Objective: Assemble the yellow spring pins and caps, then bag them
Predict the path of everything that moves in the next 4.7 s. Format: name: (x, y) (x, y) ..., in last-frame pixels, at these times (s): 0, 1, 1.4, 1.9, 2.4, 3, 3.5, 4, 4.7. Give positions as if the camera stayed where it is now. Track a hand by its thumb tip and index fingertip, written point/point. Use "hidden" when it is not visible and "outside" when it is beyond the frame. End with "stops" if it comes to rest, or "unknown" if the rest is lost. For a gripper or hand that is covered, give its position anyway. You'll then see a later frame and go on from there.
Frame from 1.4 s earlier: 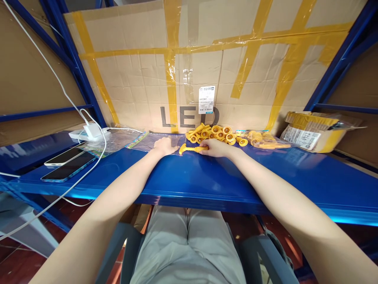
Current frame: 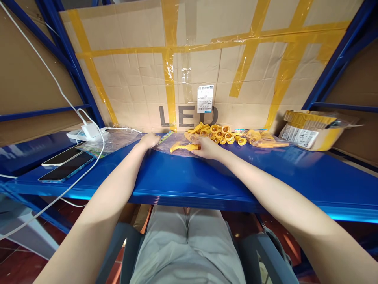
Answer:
clear plastic bag: (177, 145) (185, 149) (186, 150) (183, 149) (175, 148) stops
yellow spring pin with cap: (184, 148) (175, 150) (176, 151) (174, 151) (166, 152) (162, 152) stops
yellow spring pin with cap: (240, 140) (240, 140) (240, 140) (240, 140) (240, 140) (240, 140) (237, 140) (235, 131) (233, 118)
left hand: (161, 137)/(159, 141) (164, 140)/(166, 142) (172, 144)/(175, 144) (170, 145)/(171, 146) (165, 143)/(163, 142) (166, 142)/(165, 140) stops
right hand: (192, 151)/(196, 153) (187, 157)/(180, 152) (187, 159)/(178, 149) (187, 162)/(176, 153) (186, 154)/(183, 153) (237, 135)/(240, 131) (234, 142)/(238, 142) unknown

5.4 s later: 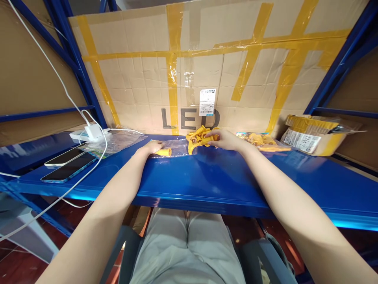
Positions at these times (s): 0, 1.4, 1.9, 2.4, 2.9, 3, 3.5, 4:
clear plastic bag: (176, 148) (184, 155) (185, 155) (184, 153) (181, 151) stops
yellow spring pin with cap: (162, 152) (175, 158) (177, 159) (174, 157) (167, 155) stops
yellow spring pin with cap: (202, 142) (189, 149) (187, 148) (183, 147) (176, 145) stops
left hand: (164, 144)/(164, 144) (182, 144)/(181, 142) (186, 144)/(185, 142) (180, 143)/(178, 141) (172, 142)/(170, 140) stops
right hand: (207, 143)/(204, 137) (193, 154)/(185, 150) (191, 154)/(183, 149) (192, 150)/(188, 148) (235, 126)/(233, 123) (240, 131)/(239, 125) (234, 142)/(233, 140) (232, 142)/(232, 142)

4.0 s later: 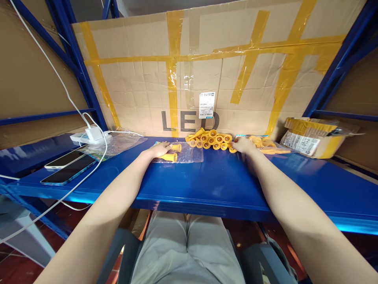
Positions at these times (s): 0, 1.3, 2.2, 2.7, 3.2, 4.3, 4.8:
yellow spring pin with cap: (233, 148) (234, 133) (202, 149) (205, 154) (200, 152) (187, 146) (186, 147)
right hand: (231, 145)/(232, 145) (231, 137)/(232, 132) (198, 153)/(195, 148) (209, 157)/(209, 159) (205, 154)/(204, 155) (197, 150)/(196, 149) (196, 152)/(201, 149)

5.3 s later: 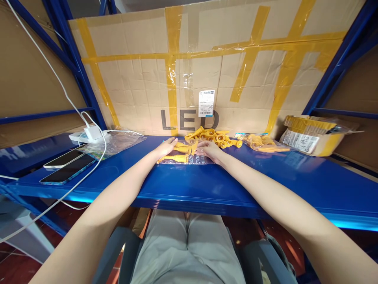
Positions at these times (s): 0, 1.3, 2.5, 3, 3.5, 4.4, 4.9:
yellow spring pin with cap: (186, 147) (180, 141) (180, 141) (180, 141) (180, 141) (179, 145) (179, 145)
yellow spring pin with cap: (236, 143) (233, 142) (230, 125) (204, 143) (206, 151) (196, 149) (196, 149)
right hand: (197, 150)/(199, 146) (237, 135)/(238, 128) (228, 130)/(230, 124) (201, 148)/(198, 142) (208, 152)/(205, 149) (203, 151)/(202, 151) (200, 154)/(203, 151)

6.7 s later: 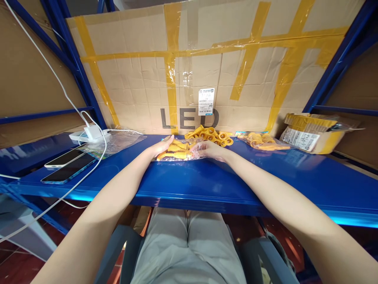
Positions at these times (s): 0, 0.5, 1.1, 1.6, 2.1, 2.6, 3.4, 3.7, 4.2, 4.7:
yellow spring pin with cap: (229, 141) (229, 141) (229, 141) (229, 141) (230, 141) (230, 140) (236, 129) (234, 121) (203, 146) (210, 152)
right hand: (192, 156)/(191, 152) (195, 153)/(190, 152) (192, 154)/(190, 153) (239, 129)/(240, 123) (230, 145)/(227, 138) (228, 146)/(226, 139) (230, 133)/(235, 129) (231, 124)/(234, 118) (199, 152)/(197, 145) (208, 155)/(208, 152)

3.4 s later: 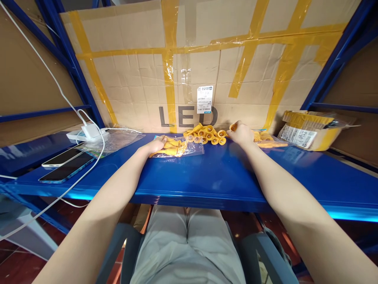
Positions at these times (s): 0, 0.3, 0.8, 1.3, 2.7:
yellow spring pin with cap: (234, 127) (232, 119) (202, 144) (209, 150) (190, 145)
right hand: (229, 131)/(234, 126) (229, 122)/(232, 116) (198, 150)/(195, 143) (207, 153)/(206, 150) (197, 148)/(196, 151)

